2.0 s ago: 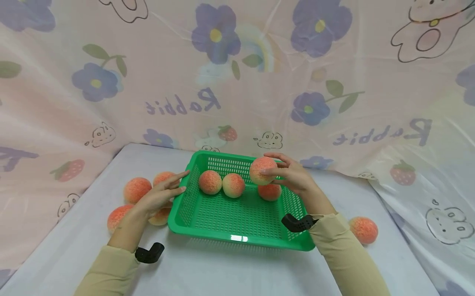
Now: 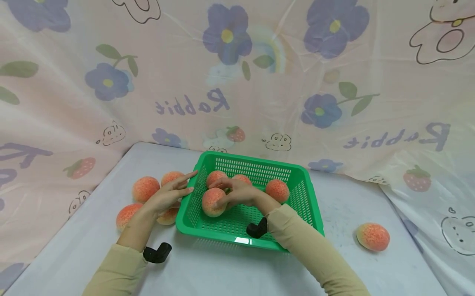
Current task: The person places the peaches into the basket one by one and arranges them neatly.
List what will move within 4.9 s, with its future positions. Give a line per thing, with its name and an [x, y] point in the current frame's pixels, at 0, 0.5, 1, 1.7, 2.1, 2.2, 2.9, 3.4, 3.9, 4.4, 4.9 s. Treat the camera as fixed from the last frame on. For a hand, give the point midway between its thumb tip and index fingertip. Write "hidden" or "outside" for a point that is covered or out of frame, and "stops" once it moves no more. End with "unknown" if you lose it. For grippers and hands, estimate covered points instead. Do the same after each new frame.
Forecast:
right hand: [213, 198] [212, 203] [217, 198] [233, 183] [252, 180] [259, 180] [299, 183] [328, 184] [343, 190] [362, 197] [379, 208]

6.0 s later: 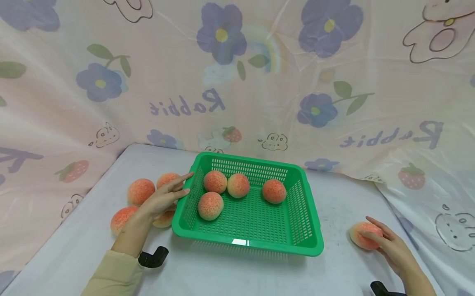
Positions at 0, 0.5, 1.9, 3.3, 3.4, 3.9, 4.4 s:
pink and yellow peach: [366, 236] [355, 227] [307, 184] [256, 192] [253, 195] [241, 203] [235, 207]
right hand: [367, 223] [356, 216] [311, 179] [256, 190] [253, 193] [240, 201] [234, 206]

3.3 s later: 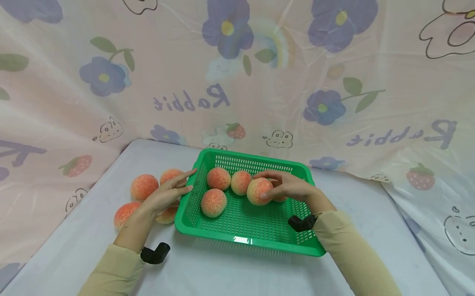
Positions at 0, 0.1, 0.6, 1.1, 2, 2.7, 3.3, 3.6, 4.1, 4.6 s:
pink and yellow peach: [260, 192] [257, 194] [245, 202] [238, 206] stops
right hand: [260, 189] [257, 192] [244, 199] [237, 204] [248, 195] [267, 185] [296, 180] [309, 180] [319, 183] [318, 195]

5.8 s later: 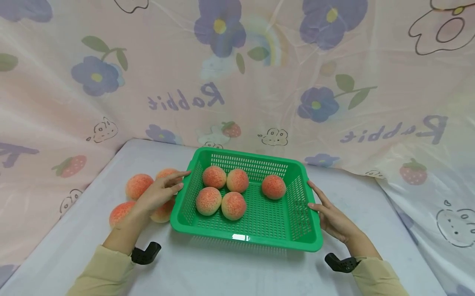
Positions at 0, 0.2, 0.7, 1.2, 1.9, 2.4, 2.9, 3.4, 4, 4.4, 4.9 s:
pink and yellow peach: [140, 187] [140, 187] [140, 187] [140, 187] [140, 187] [140, 187] [137, 181] [144, 172] [168, 161] [187, 155] [212, 153]
left hand: [187, 179] [179, 179] [155, 174] [144, 173] [143, 179] [142, 181] [139, 174] [145, 164] [169, 152] [189, 147] [215, 145]

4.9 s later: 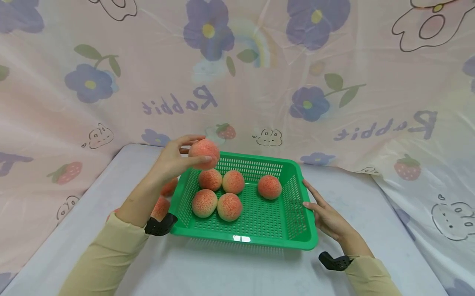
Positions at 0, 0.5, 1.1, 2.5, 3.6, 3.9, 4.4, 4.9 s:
pink and yellow peach: [203, 155] [222, 157] [243, 168] [255, 200] stops
left hand: [208, 147] [229, 151] [249, 162] [262, 199] [258, 166] [243, 151] [212, 145] [191, 149]

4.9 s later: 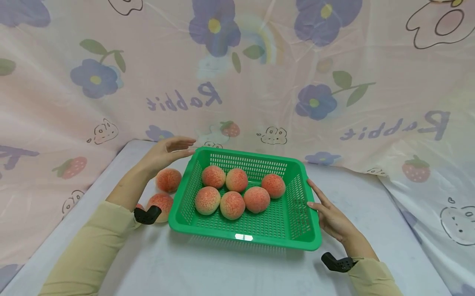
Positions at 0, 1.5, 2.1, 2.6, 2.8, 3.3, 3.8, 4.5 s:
pink and yellow peach: [168, 181] [168, 181] [169, 180] [169, 180] [169, 180] [168, 172] [170, 163] [191, 153]
left hand: [195, 146] [175, 165] [173, 170] [172, 173] [171, 173] [170, 165] [172, 157] [193, 147]

